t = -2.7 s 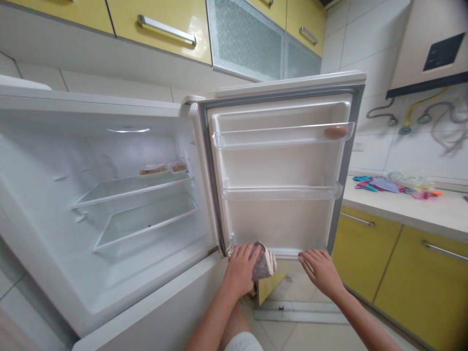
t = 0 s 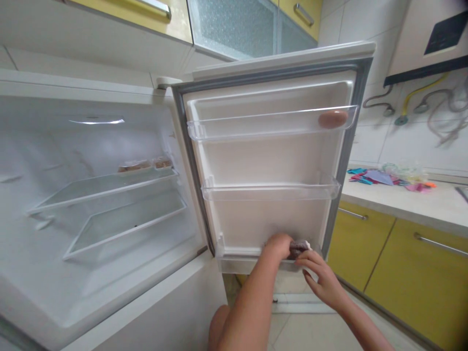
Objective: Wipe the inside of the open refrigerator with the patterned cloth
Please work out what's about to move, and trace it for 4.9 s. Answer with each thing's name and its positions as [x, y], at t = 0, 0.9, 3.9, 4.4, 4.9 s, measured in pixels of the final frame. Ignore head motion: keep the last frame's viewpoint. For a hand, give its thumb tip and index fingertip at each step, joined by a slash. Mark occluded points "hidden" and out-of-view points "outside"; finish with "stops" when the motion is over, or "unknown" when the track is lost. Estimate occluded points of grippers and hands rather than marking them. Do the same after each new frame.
patterned cloth: [296, 250] [245, 273] [264, 284] [270, 290] [265, 293]
left hand: [291, 255]/[292, 251] [240, 280]/[244, 277] [255, 278]/[257, 274] [263, 285]/[267, 282] [218, 281]/[217, 279]
right hand: [306, 272]/[295, 267] [303, 270]/[295, 264] [302, 272]/[297, 264] [289, 294]/[278, 300] [276, 283]/[272, 282]

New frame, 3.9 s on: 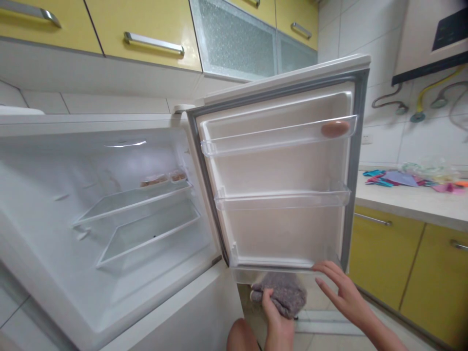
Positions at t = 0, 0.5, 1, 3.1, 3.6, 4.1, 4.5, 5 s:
patterned cloth: [282, 293] [288, 300] [283, 303] [290, 255] [256, 264] [296, 270] [304, 256] [313, 282]
left hand: [272, 288]/[274, 284] [280, 295]/[285, 293] [235, 290]/[234, 288] [243, 288]/[249, 263] [241, 290]/[247, 265] [238, 292]/[245, 266] stops
right hand: [320, 281]/[314, 273] [309, 306]/[297, 312] [294, 293]/[289, 292] [291, 254]/[290, 256] [252, 268]/[256, 265] [311, 272]/[304, 273] [321, 259]/[312, 255] [324, 293]/[313, 282]

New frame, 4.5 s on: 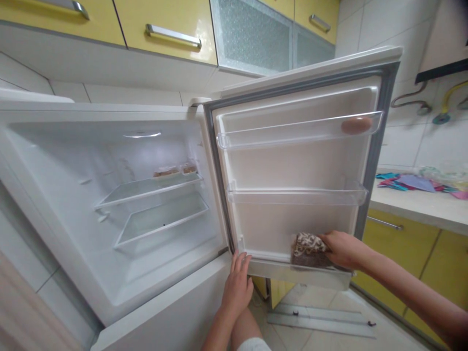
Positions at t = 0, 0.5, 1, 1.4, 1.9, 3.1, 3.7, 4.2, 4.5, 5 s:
patterned cloth: [311, 252] [319, 277] [263, 267] [272, 264] [369, 241] [258, 215] [259, 243] [272, 230] [294, 219] [299, 249]
white refrigerator door with clear shelves: [292, 182] [293, 185] [295, 186] [293, 185] [291, 184] [296, 189] [299, 192] [299, 192] [297, 190] [295, 186]
left hand: [246, 281]/[252, 256] [244, 283]/[250, 258] [243, 284]/[240, 249] [243, 282]/[245, 252] [243, 281]/[247, 257] [241, 282]/[248, 260] [237, 283]/[245, 260] [236, 285]/[245, 261] [238, 284]/[246, 260] [242, 281]/[249, 258]
right hand: [328, 255]/[319, 251] [330, 288]/[319, 276] [260, 272]/[261, 262] [275, 277]/[269, 264] [373, 246]/[382, 239] [261, 226]/[245, 219] [262, 257]/[246, 254] [276, 243]/[259, 237] [294, 233]/[277, 221] [302, 265]/[287, 260]

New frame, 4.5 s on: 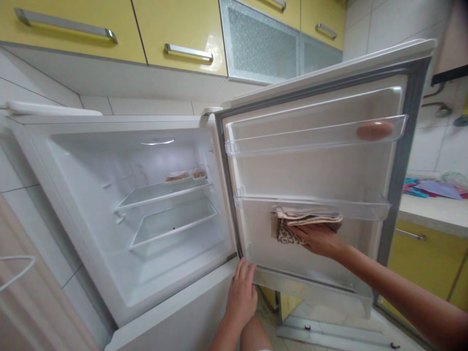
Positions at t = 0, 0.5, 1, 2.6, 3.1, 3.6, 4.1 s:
patterned cloth: [304, 224] [311, 257] [314, 253] [283, 261] [277, 262] [315, 276] hidden
right hand: [305, 239]/[287, 227] [314, 273]/[298, 267] [316, 262]/[307, 262] [282, 265]/[276, 258] [277, 269]/[271, 266] [326, 288]/[320, 285] unknown

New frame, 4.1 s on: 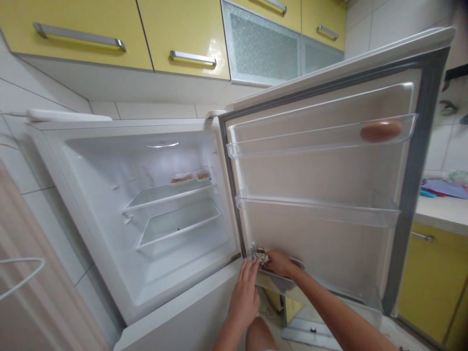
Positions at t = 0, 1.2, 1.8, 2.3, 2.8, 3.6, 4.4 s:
patterned cloth: hidden [308, 231] [246, 219] [264, 222] [372, 235] [389, 200] [284, 206]
white refrigerator door with clear shelves: [312, 199] [309, 195] [309, 196] [309, 197] [308, 196] [309, 192] [304, 188]

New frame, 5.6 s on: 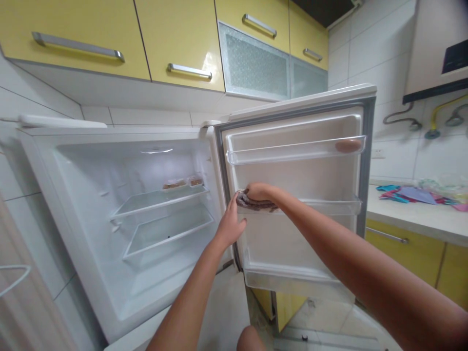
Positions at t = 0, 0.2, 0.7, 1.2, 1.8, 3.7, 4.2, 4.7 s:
patterned cloth: [253, 202] [250, 203] [265, 202] [325, 202] [297, 195] [303, 225] [302, 266] [309, 253]
left hand: [243, 220]/[240, 192] [243, 220]/[238, 192] [237, 219]/[241, 196] [237, 218]/[242, 198] [242, 217]/[246, 199] [241, 217]/[245, 200] [239, 218]/[243, 201] [238, 218]/[241, 199]
right hand: [245, 196]/[248, 199] [245, 200]/[248, 199] [264, 211]/[264, 201] [332, 206]/[325, 197] [292, 192]/[288, 193] [312, 225]/[314, 214] [283, 259]/[267, 253] [322, 234]/[312, 232]

